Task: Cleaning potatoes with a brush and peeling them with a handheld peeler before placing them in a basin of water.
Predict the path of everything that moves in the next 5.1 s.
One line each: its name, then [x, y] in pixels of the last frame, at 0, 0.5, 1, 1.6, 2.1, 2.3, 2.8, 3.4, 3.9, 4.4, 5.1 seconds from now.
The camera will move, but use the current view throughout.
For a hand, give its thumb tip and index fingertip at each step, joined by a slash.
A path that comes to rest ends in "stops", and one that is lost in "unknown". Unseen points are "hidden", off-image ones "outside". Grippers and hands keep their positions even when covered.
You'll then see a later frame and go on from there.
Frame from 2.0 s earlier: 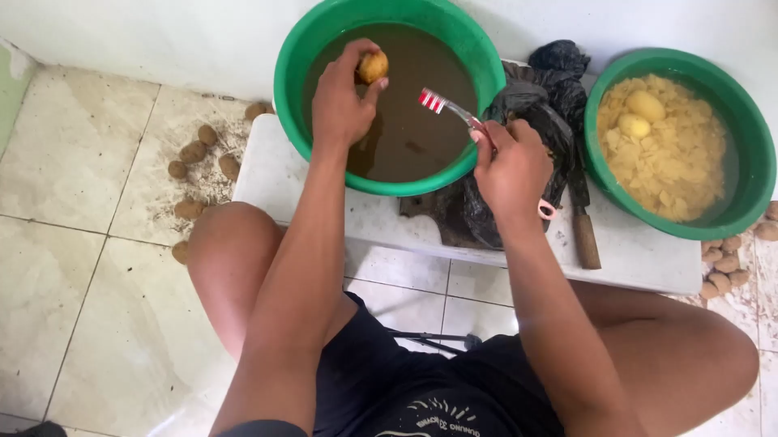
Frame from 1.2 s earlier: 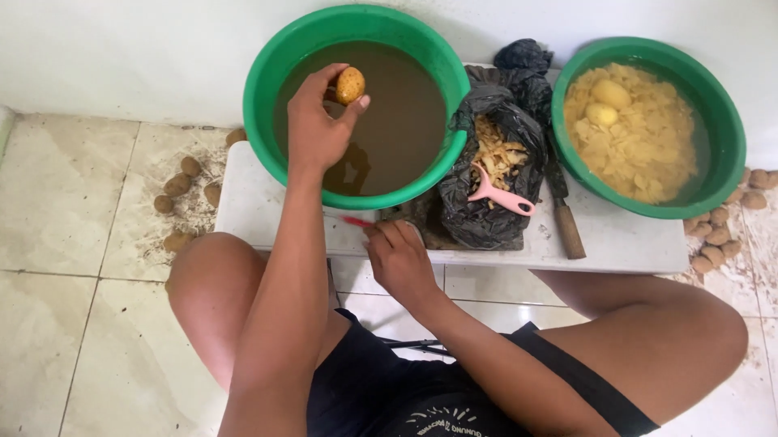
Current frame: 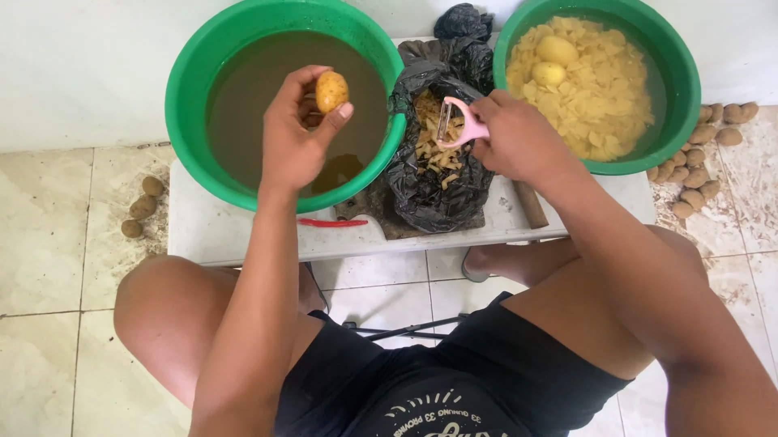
small potato: [331, 92] [441, 100] [457, 98] [451, 98] [453, 97] [452, 97] [447, 90] [440, 100] [440, 99] [440, 98] [432, 94]
pink Y-shaped peeler: [466, 126] [514, 100] [501, 104] [485, 107] [482, 105] [479, 106] [475, 108] [470, 112] [471, 114] [471, 115] [468, 119]
left hand: [348, 107]/[330, 74] [428, 98]/[454, 78] [444, 72]/[475, 77] [436, 73]/[464, 87] [437, 71]/[459, 82] [437, 71]/[460, 82] [430, 67]/[458, 79] [430, 71]/[447, 97] [426, 71]/[449, 97] [427, 70]/[452, 97] [415, 71]/[433, 82]
right hand: [479, 146]/[474, 117] [503, 121]/[529, 68] [483, 128]/[484, 102] [468, 126]/[471, 100] [467, 126]/[472, 100] [465, 127]/[471, 99] [460, 130]/[466, 103] [458, 132]/[461, 107] [458, 134]/[461, 107] [458, 136]/[461, 107] [454, 140]/[459, 112]

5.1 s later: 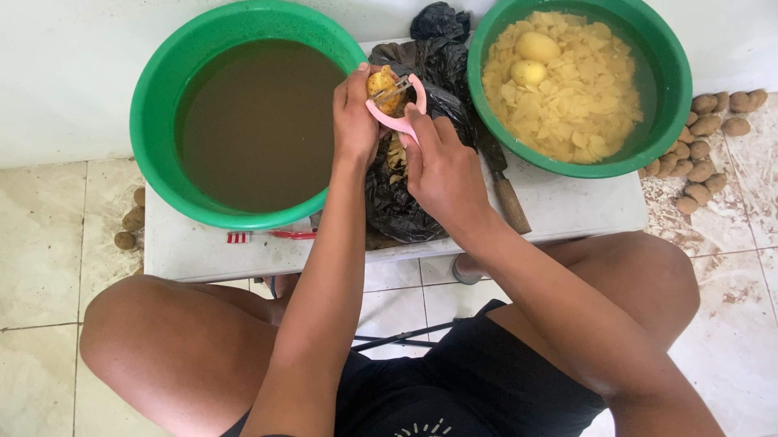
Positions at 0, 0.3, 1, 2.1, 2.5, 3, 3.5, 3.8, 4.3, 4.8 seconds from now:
pink Y-shaped peeler: [404, 120] [410, 114] [401, 125] [447, 119] [415, 96] [404, 104] [401, 109] [401, 111] [399, 116] [408, 110]
left hand: [362, 67]/[384, 78] [377, 62]/[387, 108] [354, 64]/[378, 83] [364, 61]/[385, 67] [366, 62]/[399, 69] [360, 62]/[392, 75] [358, 61]/[390, 76] [355, 60]/[389, 75] [350, 56]/[382, 68] [371, 59]/[400, 91]
right hand: [408, 139]/[410, 109] [416, 131]/[418, 104] [406, 141]/[406, 114] [454, 133]/[460, 99] [419, 112]/[417, 83] [412, 123]/[411, 91] [409, 129]/[409, 97] [406, 129]/[408, 99] [406, 133]/[408, 104] [414, 126]/[417, 97]

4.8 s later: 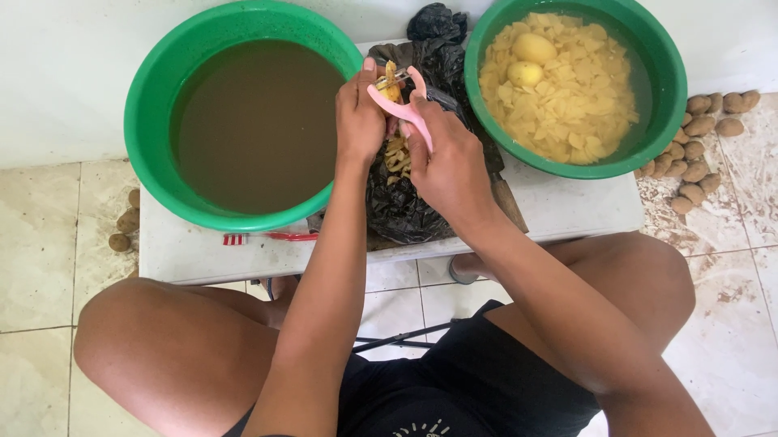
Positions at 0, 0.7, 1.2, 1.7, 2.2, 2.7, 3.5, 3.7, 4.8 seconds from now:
left hand: [368, 60]/[398, 92] [361, 64]/[389, 79] [356, 58]/[386, 74] [367, 62]/[386, 93] [356, 63]/[384, 83] [354, 64]/[387, 85] [365, 55]/[377, 104] stops

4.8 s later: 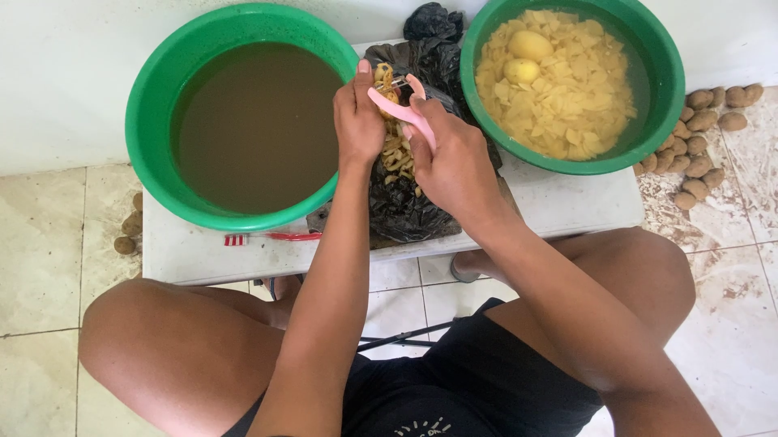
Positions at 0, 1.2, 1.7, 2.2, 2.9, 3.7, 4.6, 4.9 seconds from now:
left hand: [364, 64]/[375, 106] [363, 68]/[375, 110] [359, 66]/[369, 108] [359, 64]/[369, 107] [354, 63]/[368, 107] [347, 58]/[389, 99] [349, 66]/[376, 72] [351, 63]/[380, 80]

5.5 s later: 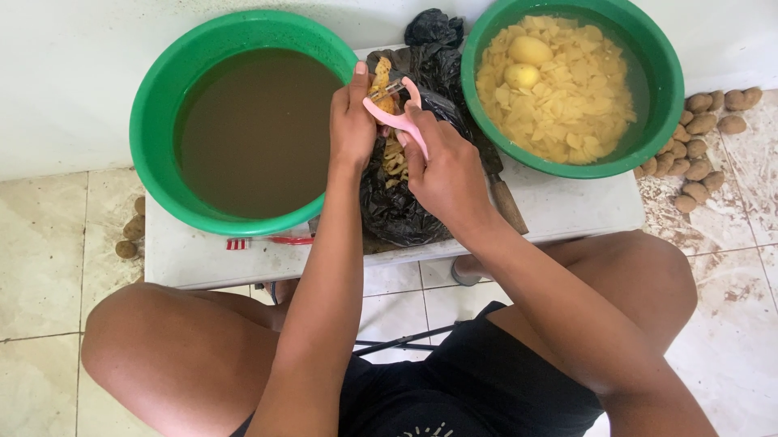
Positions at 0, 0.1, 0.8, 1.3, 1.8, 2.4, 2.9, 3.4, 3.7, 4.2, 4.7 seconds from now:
small potato: [381, 102] [383, 104] [376, 98] [380, 98] [376, 96] [372, 95] [368, 96] [366, 101] [386, 117] [404, 126] [402, 107]
pink Y-shaped peeler: [401, 119] [403, 121] [399, 125] [402, 123] [400, 123] [399, 125] [394, 125] [404, 145] [481, 119] [498, 106] [489, 99]
left hand: [361, 64]/[386, 109] [365, 67]/[387, 106] [350, 66]/[388, 96] [360, 67]/[390, 116] [348, 68]/[381, 106] [344, 70]/[378, 106] [347, 71]/[378, 93] [355, 70]/[377, 93] [383, 80]/[399, 115] [396, 98]/[378, 126] [403, 82]/[412, 93]
right hand: [409, 137]/[409, 107] [408, 139]/[409, 111] [406, 143]/[406, 114] [414, 143]/[410, 116] [408, 141]/[408, 113] [406, 143]/[406, 115] [400, 144]/[400, 117] [415, 163]/[411, 136] [487, 135]/[486, 117] [499, 120]/[504, 104] [493, 113]/[494, 97]

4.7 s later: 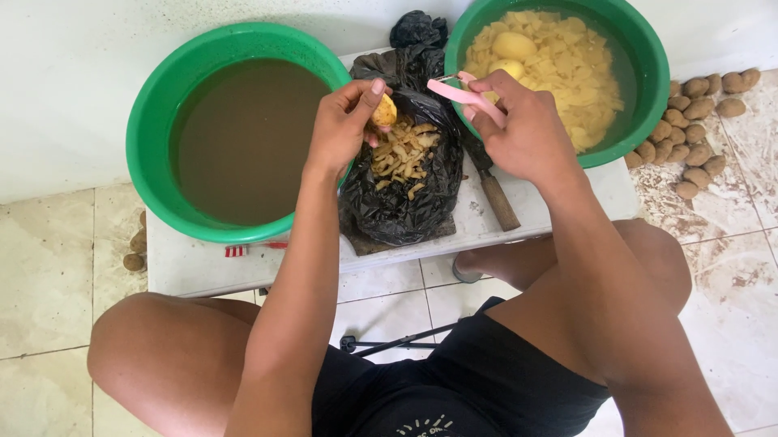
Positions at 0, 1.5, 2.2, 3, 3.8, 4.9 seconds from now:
small potato: [383, 110] [364, 97] [359, 102] [340, 111] [356, 113] [353, 108]
pink Y-shaped peeler: [468, 97] [433, 96] [397, 111] [385, 122] [376, 118] [372, 125]
left hand: [382, 86]/[393, 96] [371, 106]/[360, 69] [352, 109]/[368, 71] [323, 101]/[356, 86] [339, 81]/[368, 105] [334, 80]/[363, 97]
right hand: [472, 111]/[473, 95] [436, 111]/[439, 89] [403, 128]/[405, 106] [391, 138]/[392, 115] [386, 136]/[386, 114] [381, 144]/[380, 117]

